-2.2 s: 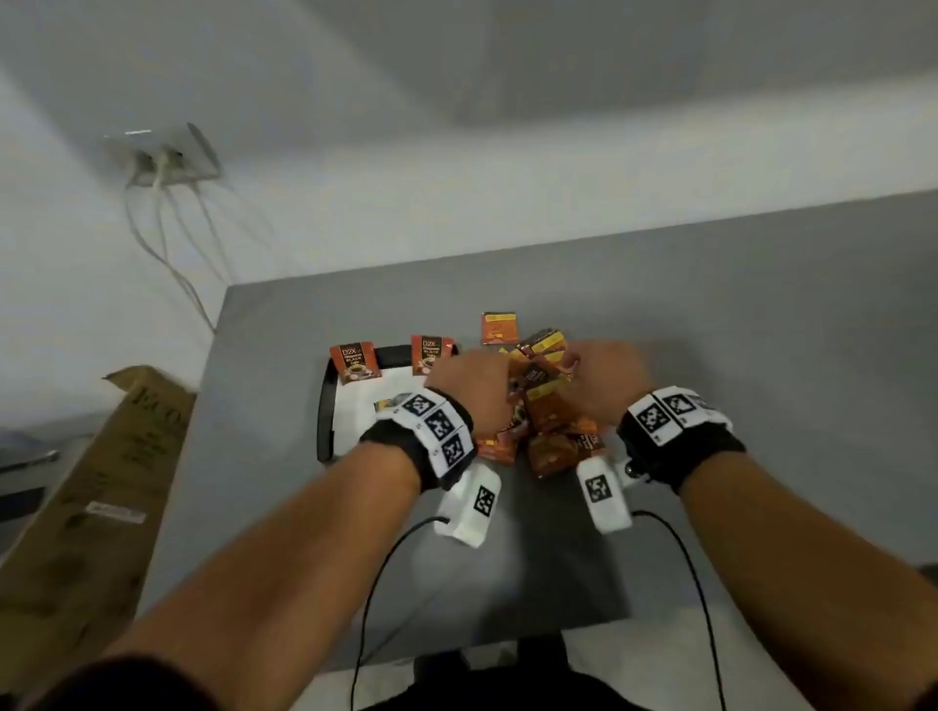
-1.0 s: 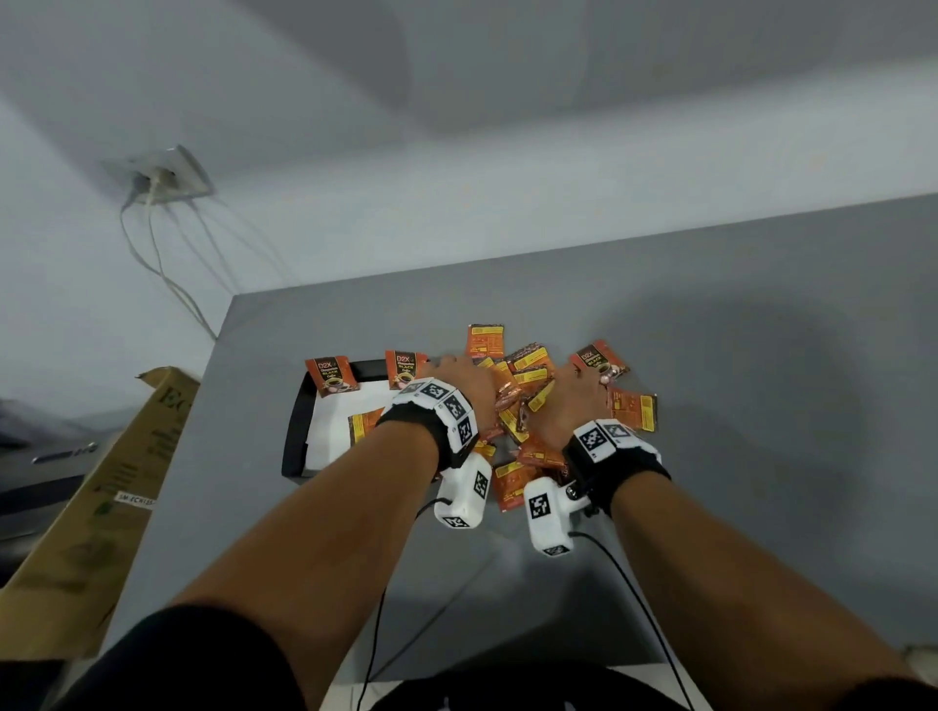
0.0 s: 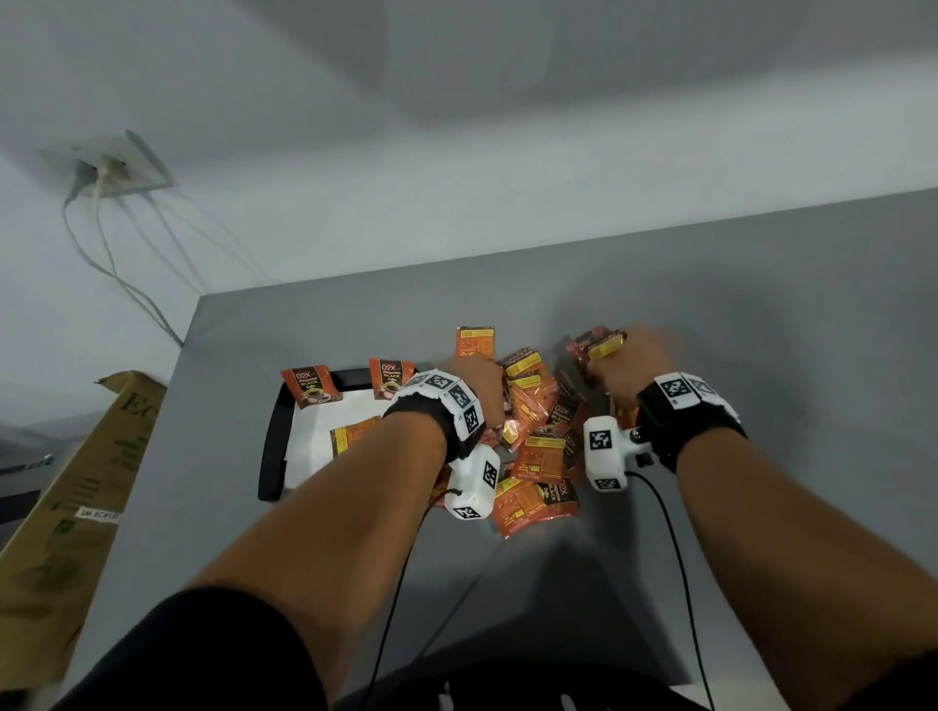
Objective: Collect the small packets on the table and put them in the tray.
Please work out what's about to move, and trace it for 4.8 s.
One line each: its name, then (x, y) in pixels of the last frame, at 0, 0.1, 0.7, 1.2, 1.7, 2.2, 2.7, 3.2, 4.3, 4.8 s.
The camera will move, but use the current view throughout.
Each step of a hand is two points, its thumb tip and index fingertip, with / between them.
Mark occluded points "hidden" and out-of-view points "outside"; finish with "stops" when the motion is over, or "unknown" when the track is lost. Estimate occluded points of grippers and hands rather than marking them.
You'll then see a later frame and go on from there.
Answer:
bunch of orange packets: (598, 346) (617, 344) (626, 410) (555, 427) (535, 450) (551, 388) (536, 408) (577, 380) (467, 320) (340, 460)
left hand: (499, 413)/(488, 403) (502, 408)/(490, 389) (484, 392)/(466, 386) (500, 408)/(489, 413) (504, 386)/(504, 363) (471, 373)/(464, 344) (489, 395)/(471, 393) (490, 389)/(483, 394) (338, 372)/(337, 356) (308, 486)/(331, 458)
right hand: (595, 369)/(602, 373) (603, 362)/(611, 369) (618, 435)/(632, 413) (540, 448)/(542, 432) (526, 465)/(538, 410) (545, 412)/(547, 395) (532, 423)/(530, 390) (564, 409)/(573, 405) (462, 337)/(468, 309) (364, 440)/(347, 427)

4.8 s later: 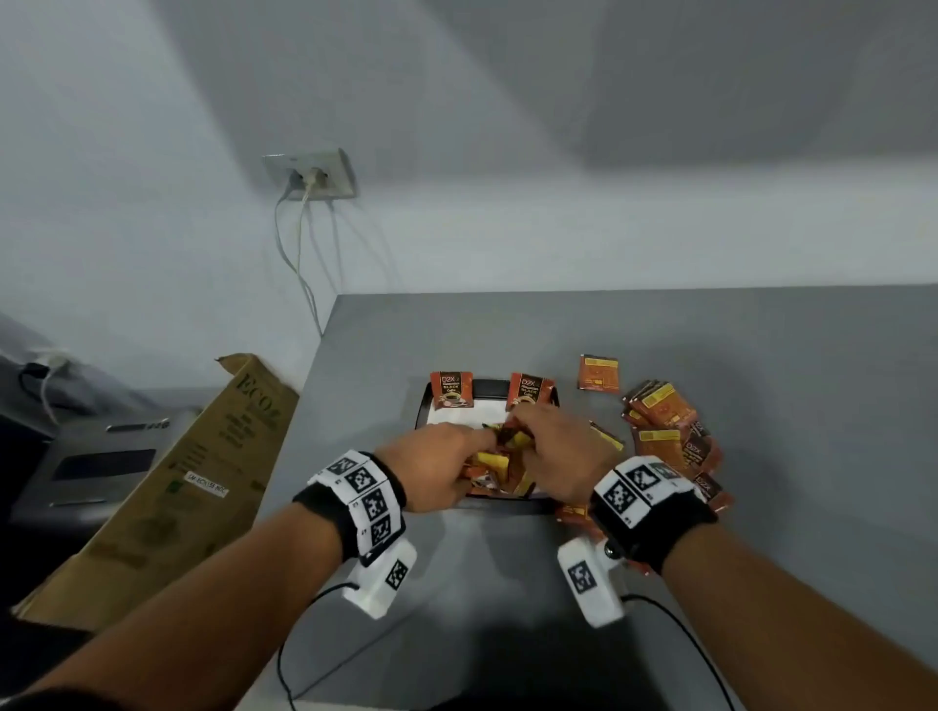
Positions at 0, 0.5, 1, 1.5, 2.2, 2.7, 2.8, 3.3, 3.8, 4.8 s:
bunch of orange packets: (498, 460) (478, 479) (484, 484) (484, 487) (495, 484) (479, 481) stops
left hand: (468, 480)/(489, 457) (486, 507)/(480, 463) (481, 500)/(484, 462) (482, 511)/(485, 469) (490, 499)/(501, 467) (458, 488)/(465, 468) (458, 480)/(464, 466) (466, 514)/(473, 479) (455, 466)/(461, 457) (447, 474)/(451, 477)
right hand: (524, 445)/(507, 430) (490, 505)/(492, 466) (488, 500)/(485, 462) (485, 504)/(486, 449) (513, 493)/(504, 470) (497, 486)/(500, 471) (502, 478)/(499, 468) (486, 507)/(504, 480) (512, 475)/(504, 461) (509, 478)/(500, 474)

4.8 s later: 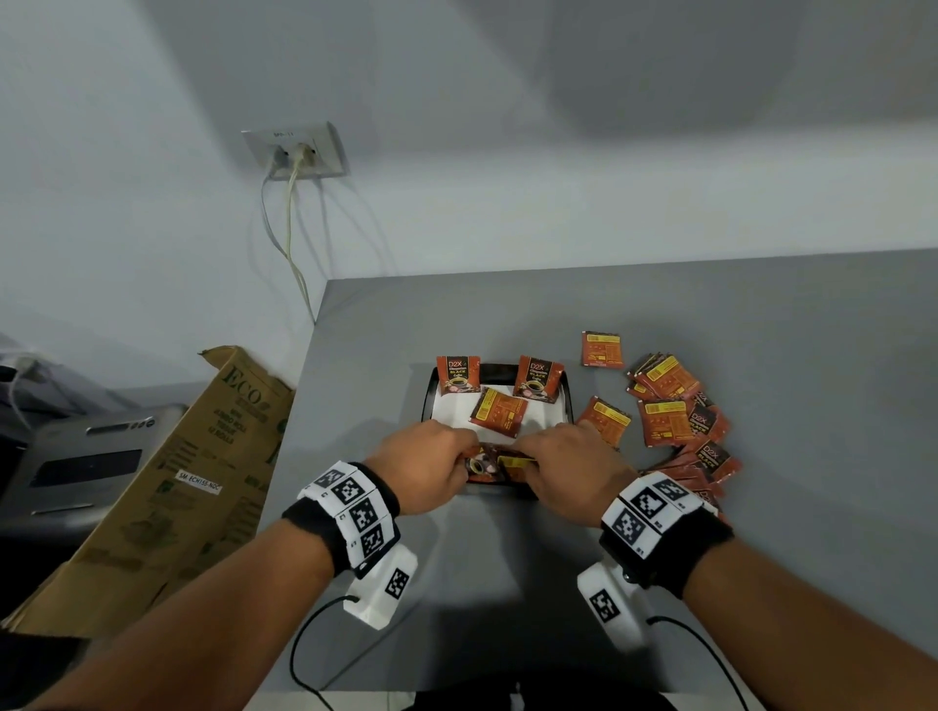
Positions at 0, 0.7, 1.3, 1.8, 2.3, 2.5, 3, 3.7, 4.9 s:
bunch of orange packets: (497, 465) (498, 464) (496, 468) (523, 466) stops
left hand: (463, 456)/(466, 459) (462, 460)/(467, 456) (468, 485)/(471, 469) (524, 427)/(528, 422) (635, 434)/(620, 416) (620, 431)/(609, 412) (619, 432)/(598, 384) (637, 362)/(630, 372) (644, 369)/(630, 367)
right hand: (525, 457)/(515, 453) (530, 459)/(524, 452) (513, 480)/(519, 452) (651, 414)/(672, 400) (669, 429)/(668, 400) (662, 430)/(651, 407) (658, 413)/(660, 394) (659, 379)/(684, 363) (701, 433)/(716, 409)

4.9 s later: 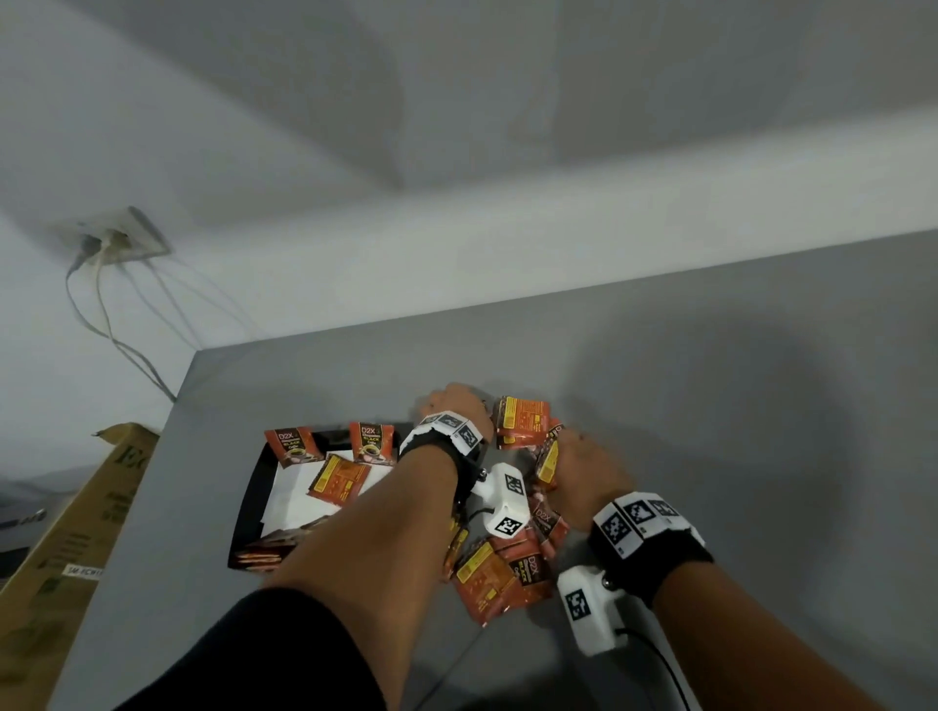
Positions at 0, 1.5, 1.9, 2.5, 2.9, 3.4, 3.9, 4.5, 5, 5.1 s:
bunch of orange packets: (501, 569) (480, 572) (495, 553) (502, 542) (493, 552) (509, 536) (499, 555) (601, 511) (361, 471) (285, 482)
left hand: (480, 419)/(472, 417) (451, 573)/(460, 537) (450, 572)/(472, 528) (450, 578)/(462, 526) (465, 566)/(471, 512) (463, 564)/(471, 512) (467, 571)/(470, 528) (548, 541)/(530, 483) (305, 468)/(292, 442) (279, 485)/(275, 460)
right hand: (540, 482)/(554, 453) (487, 588)/(482, 531) (492, 577)/(509, 515) (505, 569)/(510, 501) (491, 571)/(497, 500) (511, 562)/(516, 512) (501, 571)/(502, 502) (585, 537)/(586, 511) (401, 463)/(394, 446) (340, 481)/(335, 464)

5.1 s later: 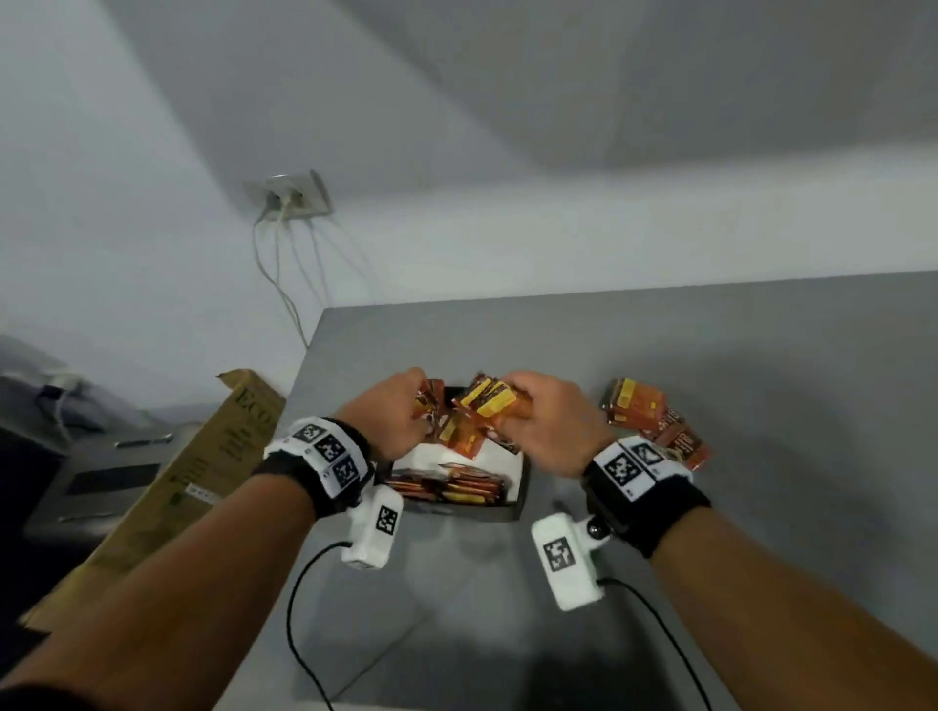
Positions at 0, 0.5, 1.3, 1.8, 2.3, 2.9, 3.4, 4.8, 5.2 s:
bunch of orange packets: (492, 400) (439, 464) (445, 462) (445, 465) (447, 466) stops
small stack of orange packets: (635, 403) (635, 403) (635, 403) (635, 403) (635, 403) (635, 403) hidden (626, 425) (646, 434)
few dark orange packets: (682, 443) (682, 443) (682, 443) (682, 443) (682, 443) (679, 450) (677, 457) (660, 425) (692, 416)
left hand: (432, 421)/(426, 400) (443, 505)/(443, 457) (441, 514)/(452, 442) (443, 511)/(446, 425) (445, 510)/(442, 419) (531, 413)/(536, 399) (654, 408)/(659, 400) (620, 405)/(604, 390) (653, 444)/(621, 406)
right hand: (500, 420)/(494, 405) (438, 479)/(452, 445) (430, 497)/(458, 414) (441, 506)/(458, 419) (437, 508)/(457, 418) (626, 461)/(629, 452) (684, 508)/(688, 462) (661, 432)/(668, 420) (693, 427)/(699, 437)

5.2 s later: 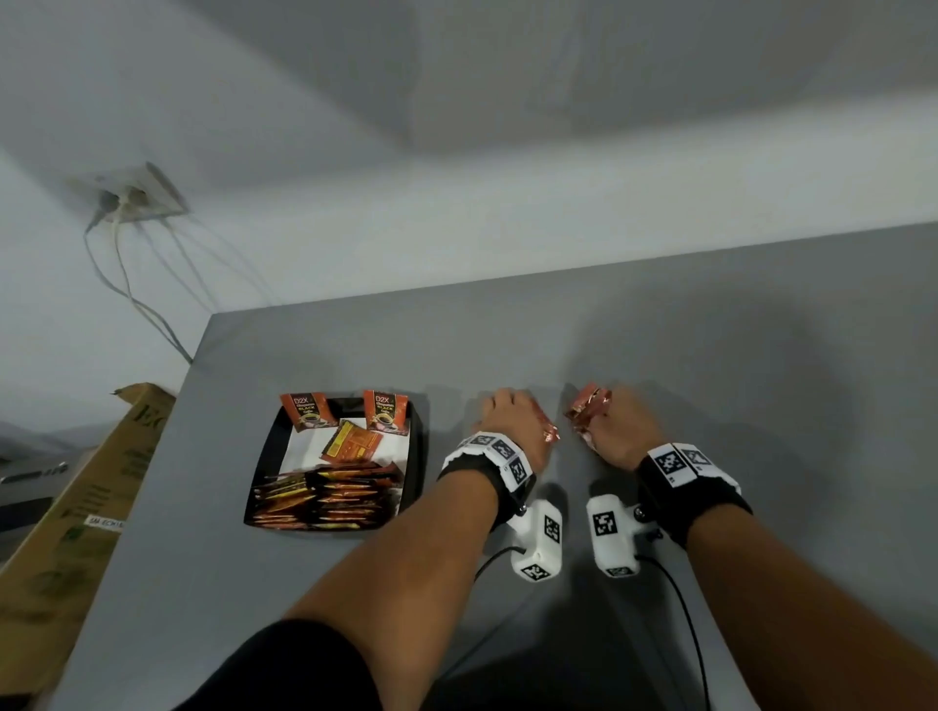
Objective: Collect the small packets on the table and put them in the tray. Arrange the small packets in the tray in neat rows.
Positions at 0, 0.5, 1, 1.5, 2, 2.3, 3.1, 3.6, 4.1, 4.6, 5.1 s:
bunch of orange packets: (328, 487) (328, 487) (328, 487) (328, 487) (328, 487) (328, 487) (328, 487) (328, 487) (307, 502) (315, 499) (316, 499)
small stack of orange packets: (547, 428) (466, 366) (323, 453) (324, 446) (334, 447) (328, 451) (324, 477) (327, 471) hidden hidden hidden
few dark orange packets: (589, 406) (522, 360) (330, 453) hidden hidden hidden hidden hidden hidden hidden hidden
left hand: (548, 440)/(520, 402) (456, 369)/(453, 358) (305, 464)/(321, 459) (320, 497)/(335, 445) (328, 496)/(336, 444) (320, 501)/(324, 422) (304, 541)/(335, 453) (283, 426)/(310, 415) (286, 558)/(322, 455) (318, 538)/(332, 458) (317, 524)/(337, 458)
right hand: (586, 420)/(592, 429) (530, 372)/(528, 358) (345, 457)/(350, 460) (317, 464)/(328, 461) (316, 474)/(325, 458) (312, 477)/(314, 436) (287, 502)/(330, 432) (352, 435)/(372, 436) (302, 552)/(331, 460) (308, 525)/(333, 455) (308, 527)/(331, 449)

